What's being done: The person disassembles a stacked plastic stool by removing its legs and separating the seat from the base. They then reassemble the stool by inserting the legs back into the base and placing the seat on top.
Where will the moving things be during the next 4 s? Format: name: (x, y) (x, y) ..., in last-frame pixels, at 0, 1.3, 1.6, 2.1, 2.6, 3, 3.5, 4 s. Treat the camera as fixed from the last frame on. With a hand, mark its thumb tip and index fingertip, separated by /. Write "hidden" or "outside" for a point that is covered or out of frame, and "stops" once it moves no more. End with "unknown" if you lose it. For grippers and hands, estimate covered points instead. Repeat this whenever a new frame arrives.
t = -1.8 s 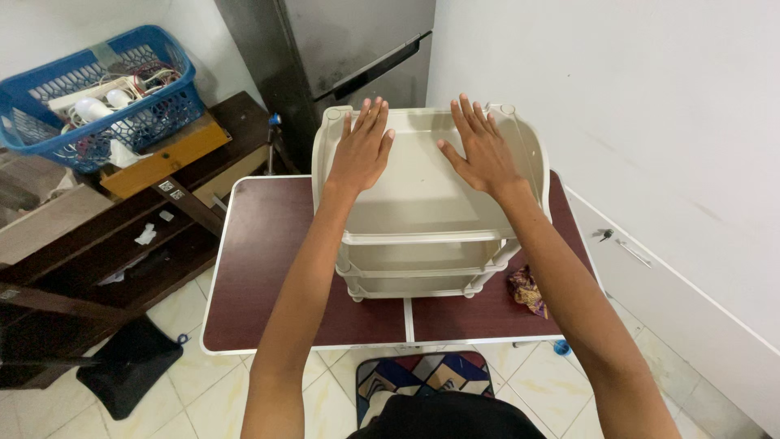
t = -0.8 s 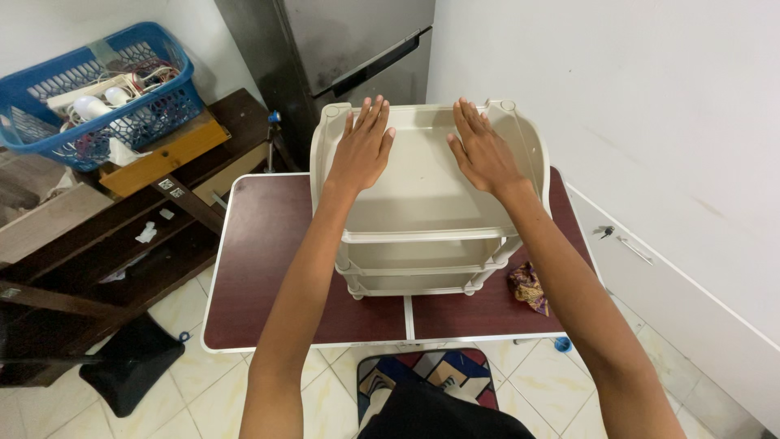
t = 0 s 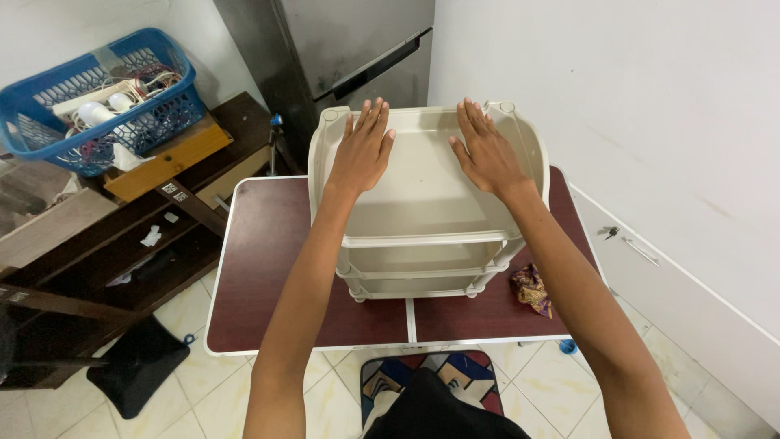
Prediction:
beige tiered plastic rack: (425, 196) (425, 196) (425, 196) (425, 196) (425, 196) (425, 196) (414, 199) (410, 203)
left hand: (391, 132)/(383, 105) (373, 125)/(366, 97) (263, 149)/(266, 128) (276, 206)/(290, 187) (460, 171)/(452, 136) (552, 241)/(556, 213) (535, 264)/(529, 238) (530, 264)/(537, 239)
right hand: (454, 138)/(464, 104) (480, 131)/(491, 95) (571, 146)/(581, 129) (572, 198)/(552, 187) (568, 214)/(547, 197) (494, 269)/(506, 253) (489, 267)/(497, 243) (486, 272)/(489, 254)

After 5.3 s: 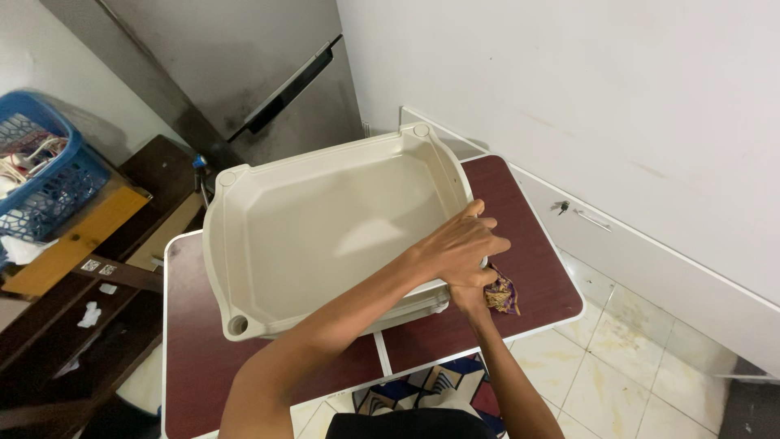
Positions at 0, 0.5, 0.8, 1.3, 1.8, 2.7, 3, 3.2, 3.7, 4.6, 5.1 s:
beige tiered plastic rack: (340, 238) (333, 237) (332, 238) (334, 234) (337, 242) (337, 242) (337, 242) (337, 242) (337, 242) (349, 215) (357, 211)
left hand: (486, 272)/(475, 264) (479, 271)/(475, 262) (481, 270)/(476, 258) (483, 269)/(475, 252) (498, 254)/(498, 227) (296, 202)/(289, 166) (271, 222)/(261, 186) (251, 230)/(239, 194) (202, 283)/(210, 258) (274, 298)/(278, 276) (288, 279)/(272, 271)
right hand: (444, 271)/(446, 265) (441, 269)/(442, 267) (448, 274)/(448, 274) (445, 272)/(448, 272) (497, 237)/(494, 204) (336, 212)/(332, 137) (304, 236)/(290, 162) (278, 257)/(255, 185) (229, 326)/(197, 283) (258, 324)/(246, 297) (255, 322)/(250, 293)

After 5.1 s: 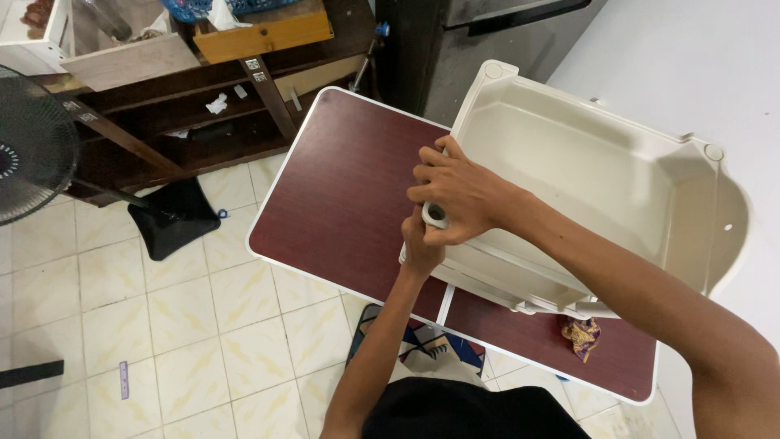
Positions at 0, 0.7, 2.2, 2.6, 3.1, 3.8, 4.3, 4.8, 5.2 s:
beige tiered plastic rack: (575, 201) (576, 205) (565, 225) (565, 225) (565, 225) (564, 226) (560, 223) (577, 227) (568, 225)
left hand: (447, 211)/(437, 193) (450, 221)/(436, 227) (576, 134)/(587, 88) (612, 147)/(624, 106) (619, 164)/(633, 125) (508, 137)/(532, 89) (458, 131)/(479, 78) (489, 107)/(507, 84) (523, 89)/(547, 73)
right hand: (430, 235)/(435, 206) (419, 238)/(426, 206) (557, 219)/(606, 132) (649, 210)/(716, 138) (716, 198)/(768, 143) (663, 166)/(664, 148) (652, 165)/(653, 153) (680, 183)/(682, 172) (699, 218)/(699, 215)

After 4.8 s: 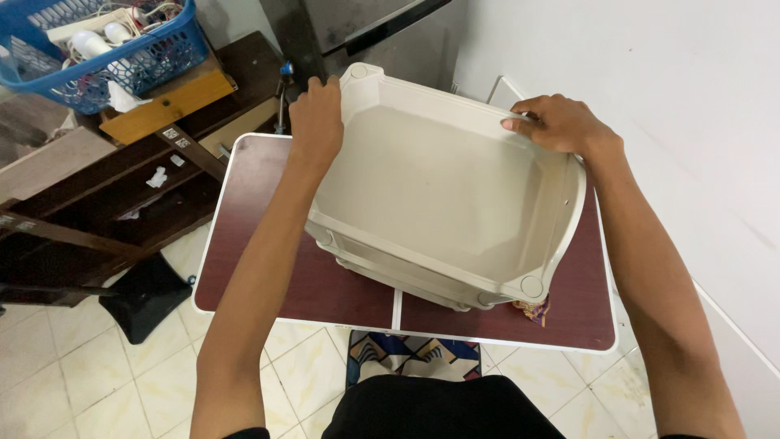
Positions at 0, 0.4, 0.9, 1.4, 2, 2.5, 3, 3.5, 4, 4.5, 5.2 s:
beige tiered plastic rack: (439, 193) (427, 193) (435, 204) (453, 206) (457, 194) (453, 194) (449, 195) (424, 181) (428, 181) (436, 186) (422, 197)
left hand: (325, 112)/(330, 87) (350, 87)/(364, 67) (395, 74)/(423, 54) (424, 90)/(451, 54) (359, 139)/(313, 104) (354, 153)/(316, 116) (358, 123)/(334, 87) (369, 88)/(348, 60) (373, 95)/(352, 86) (378, 136)/(343, 103) (349, 182)/(343, 144)
right hand: (503, 125)/(514, 115) (521, 150)/(535, 148) (538, 199)/(545, 208) (551, 210)/(562, 227) (498, 108)/(524, 72) (496, 111)/(502, 72) (514, 120)/(527, 89) (515, 127)/(536, 99) (508, 126)/(541, 97) (479, 84)/(508, 27) (487, 82)/(502, 72)

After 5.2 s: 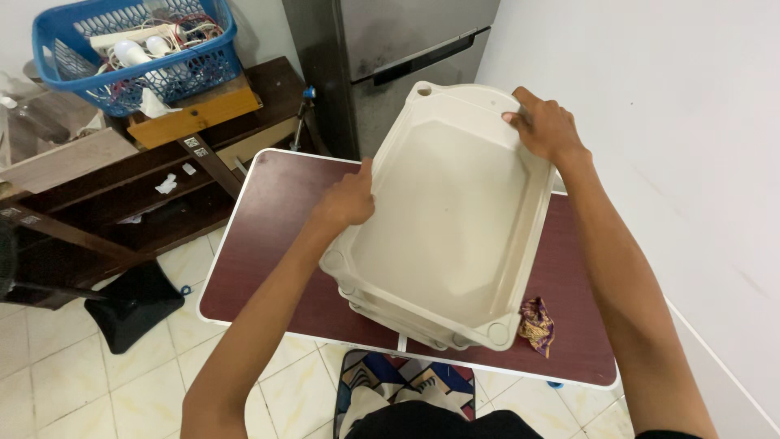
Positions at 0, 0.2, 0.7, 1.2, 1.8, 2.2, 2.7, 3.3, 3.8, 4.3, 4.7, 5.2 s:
left hand: (370, 199)/(366, 163) (379, 180)/(380, 148) (397, 156)/(389, 138) (405, 132)/(406, 127) (423, 132)/(418, 125) (422, 120)/(428, 90) (362, 132)/(346, 111) (357, 128)/(349, 128) (424, 135)/(420, 101) (580, 213)/(594, 182) (583, 290)/(570, 273) (544, 286)/(567, 283)
right hand: (506, 116)/(520, 108) (530, 131)/(546, 125) (573, 171)/(588, 171) (572, 205)/(587, 209) (570, 217)/(583, 226) (568, 202)/(604, 195) (530, 152)/(527, 115) (563, 162)/(534, 125) (585, 148)/(621, 108) (624, 275)/(649, 250) (525, 295)/(555, 274) (517, 279)/(530, 261)

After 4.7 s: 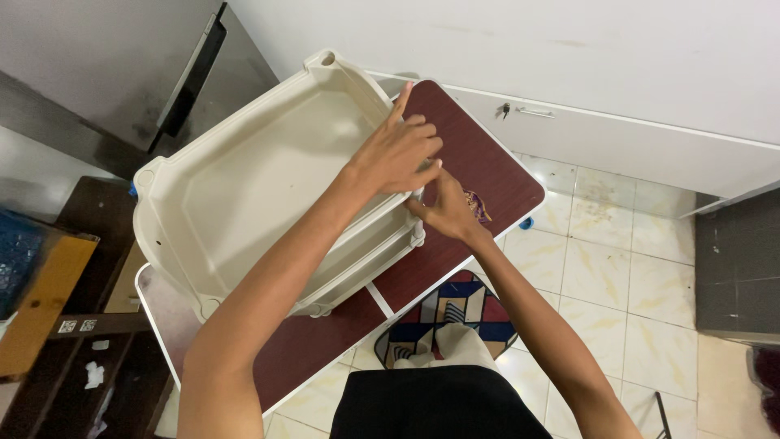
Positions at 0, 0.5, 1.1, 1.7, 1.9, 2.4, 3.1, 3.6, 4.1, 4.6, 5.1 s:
left hand: (435, 163)/(420, 157) (415, 182)/(430, 166) (417, 179)/(426, 175) (424, 176)/(427, 171) (421, 178)/(431, 170) (426, 179)/(432, 171) (431, 177)/(431, 170) (430, 177)/(435, 155) (421, 173)/(434, 134) (211, 150)/(195, 113) (82, 209)/(60, 182)
right hand: (408, 202)/(417, 166) (400, 192)/(401, 169) (389, 181)/(393, 179) (390, 181)/(395, 175) (389, 189)/(392, 181) (395, 190)/(399, 180) (392, 187)/(398, 179) (396, 191)/(400, 182) (416, 182)/(415, 141) (360, 59)/(376, 25) (239, 82)/(235, 11)

